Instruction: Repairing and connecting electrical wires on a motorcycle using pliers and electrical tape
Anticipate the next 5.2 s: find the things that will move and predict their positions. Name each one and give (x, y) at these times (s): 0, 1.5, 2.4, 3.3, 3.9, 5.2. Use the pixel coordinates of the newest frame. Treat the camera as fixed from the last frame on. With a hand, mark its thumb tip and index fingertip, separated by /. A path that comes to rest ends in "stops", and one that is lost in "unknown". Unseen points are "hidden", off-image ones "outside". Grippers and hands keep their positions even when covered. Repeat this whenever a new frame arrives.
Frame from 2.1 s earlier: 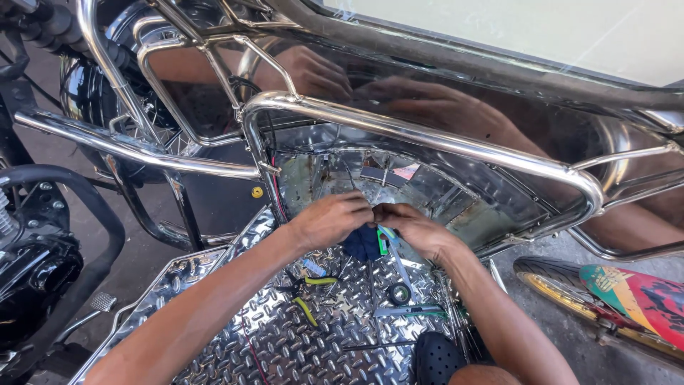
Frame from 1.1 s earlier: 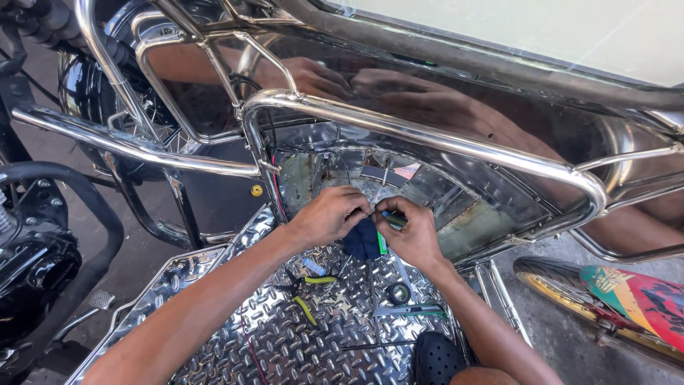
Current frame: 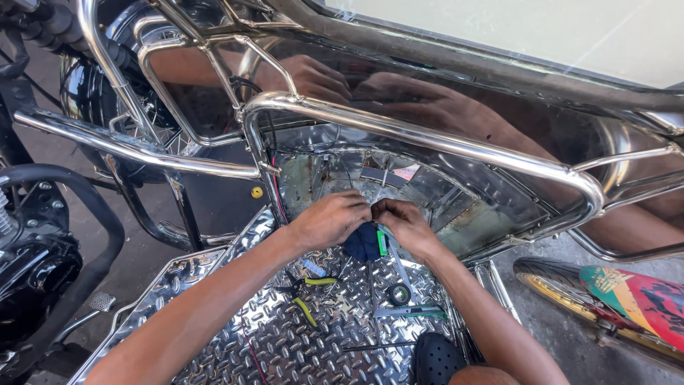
blue LED module with wire leads: (384, 229) hidden (379, 217) hidden hidden (351, 215)
left hand: (365, 219)/(362, 222) (359, 207)/(360, 207) (363, 213)/(365, 205) (366, 214)/(365, 211) (364, 214)/(362, 215) (357, 269)/(361, 254)
right hand: (372, 216)/(370, 217) (368, 221)/(368, 213) (370, 221)/(372, 217) (372, 215)/(373, 216) (373, 217)/(372, 217) (394, 281)/(394, 279)

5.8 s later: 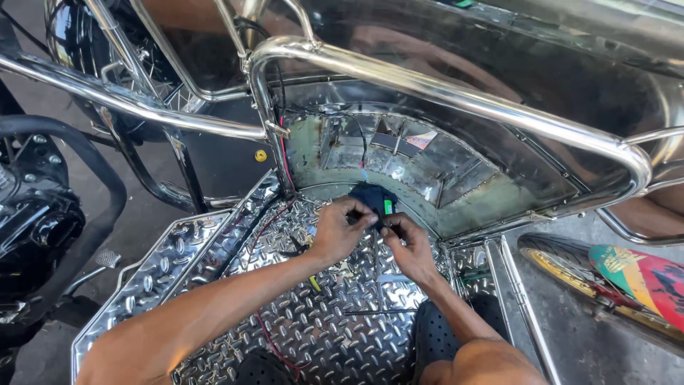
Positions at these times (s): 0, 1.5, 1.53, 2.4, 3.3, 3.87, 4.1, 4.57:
blue LED module with wire leads: (363, 174) (363, 174) (363, 174) (363, 174) (363, 174) (359, 199) (341, 216) (341, 225)
roll of black electrical tape: (383, 228) (388, 222) (388, 223) hidden hidden (396, 256) stops
short strip of black tape: hidden hidden hidden hidden hidden (384, 187) (373, 190) (354, 190)
left hand: (376, 219)/(374, 214) (374, 238)/(375, 213) (375, 238)/(373, 217) (382, 250)/(380, 247) (366, 209)/(372, 193) (365, 185)/(370, 179) (361, 196)/(359, 184) (359, 205)/(356, 189)
right hand: (384, 231)/(381, 230) (384, 224)/(385, 221) (384, 226)/(385, 222) (390, 226)/(392, 221) (372, 198)/(371, 193) (385, 188)/(386, 189) (376, 189)/(378, 189) (357, 199)/(360, 193)

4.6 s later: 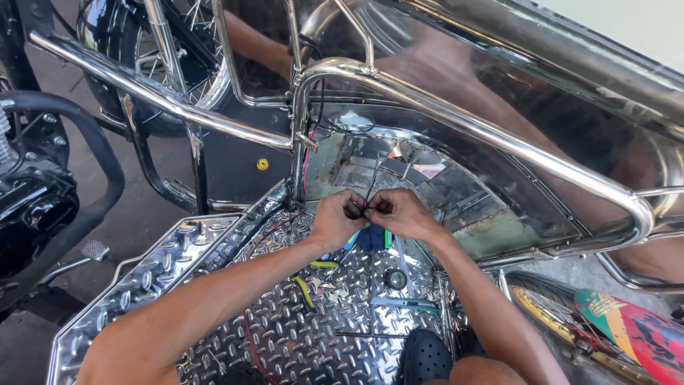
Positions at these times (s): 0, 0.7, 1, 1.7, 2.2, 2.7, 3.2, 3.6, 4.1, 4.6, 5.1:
blue LED module with wire leads: (352, 240) (361, 234) (365, 231) (368, 228) (365, 222) (369, 220) (372, 219) (372, 226) (374, 224) (380, 217) (388, 224)
short strip of black tape: (366, 207) (371, 207) (370, 204) (374, 204) (377, 204) (378, 204) (387, 198) (389, 205) (385, 198) hidden hidden
left hand: (369, 223)/(367, 206) (369, 216)/(371, 203) (371, 214)/(374, 200) (377, 212)/(376, 204) (374, 208)/(377, 202) (378, 206)/(377, 203) (381, 200)/(384, 203) (385, 207)/(387, 204) (386, 206)/(385, 190) (387, 195)/(385, 179) (395, 199)/(387, 184)
right hand: (367, 217)/(370, 212) (374, 214)/(373, 210) (367, 212)/(372, 207) (376, 203)/(382, 204) (383, 208)/(380, 205) (383, 212)/(379, 204) (390, 198)/(389, 191) (397, 200)/(390, 198) (388, 202)/(387, 199) (393, 197)/(395, 196) (389, 201)/(396, 202)

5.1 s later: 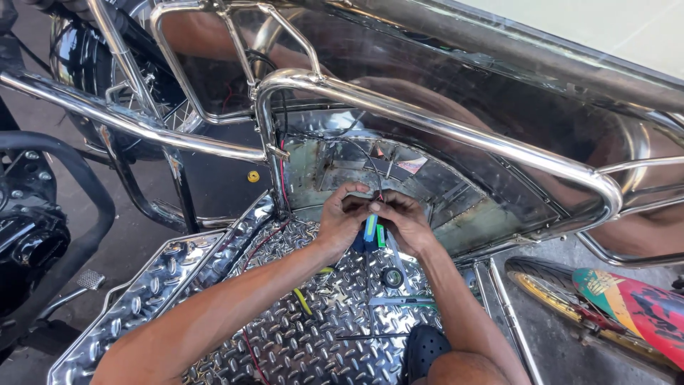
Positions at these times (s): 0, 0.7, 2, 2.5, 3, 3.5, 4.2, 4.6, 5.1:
blue LED module with wire leads: (371, 227) (371, 224) (361, 227) (354, 225) (362, 225) (363, 232) (372, 227) (379, 228) (363, 230)
short strip of black tape: hidden hidden (386, 208) (381, 208) (373, 203) (368, 203) hidden hidden (376, 206)
left hand: (376, 201)/(367, 187) (375, 203)/(366, 181) (376, 197)/(375, 201) (371, 199)/(370, 202) (370, 213)/(374, 202) (370, 212)/(370, 191) (376, 203)/(366, 187) (383, 203)/(374, 186) (372, 209)/(373, 200)
right hand: (370, 203)/(378, 204) (375, 205)/(380, 201) (392, 204)/(386, 214) (389, 206)/(385, 213) (379, 208)/(379, 206) (376, 205)/(375, 205) (371, 202)/(377, 203) (375, 203)/(378, 201) (382, 203)/(381, 201)

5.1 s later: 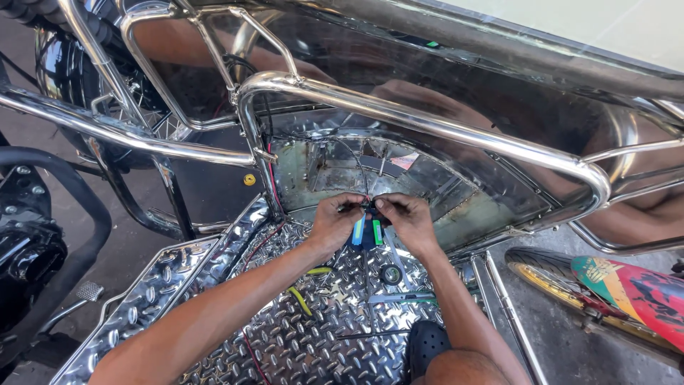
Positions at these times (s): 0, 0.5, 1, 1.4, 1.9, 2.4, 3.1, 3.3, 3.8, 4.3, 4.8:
blue LED module with wire leads: (359, 229) (361, 229) (335, 202) (354, 230) (339, 238) (343, 239) (350, 240) (350, 238) (358, 238) (366, 235) (364, 236)
short strip of black tape: (371, 204) (374, 209) (377, 217) (380, 223) (383, 230) (382, 225) (380, 217) (377, 216) (361, 209) (359, 208) (368, 210)
left hand: (367, 208)/(368, 199) (373, 200)/(370, 204) (346, 169)/(356, 191) (369, 207)/(362, 200) (355, 213)/(343, 207) (345, 206)/(350, 211) (362, 214)/(354, 211) (361, 209)/(358, 210) (363, 218)/(360, 204) (363, 220)/(361, 209) (365, 213)/(363, 208)
right hand: (376, 202)/(376, 200) (379, 207)/(376, 216) (397, 239)/(397, 245) (394, 239)/(392, 245) (387, 231)/(387, 235) (387, 225)/(385, 231) (384, 217)/(382, 223) (383, 215)/(381, 222) (365, 210)/(368, 214) (363, 207)/(367, 211) (375, 210)/(369, 215)

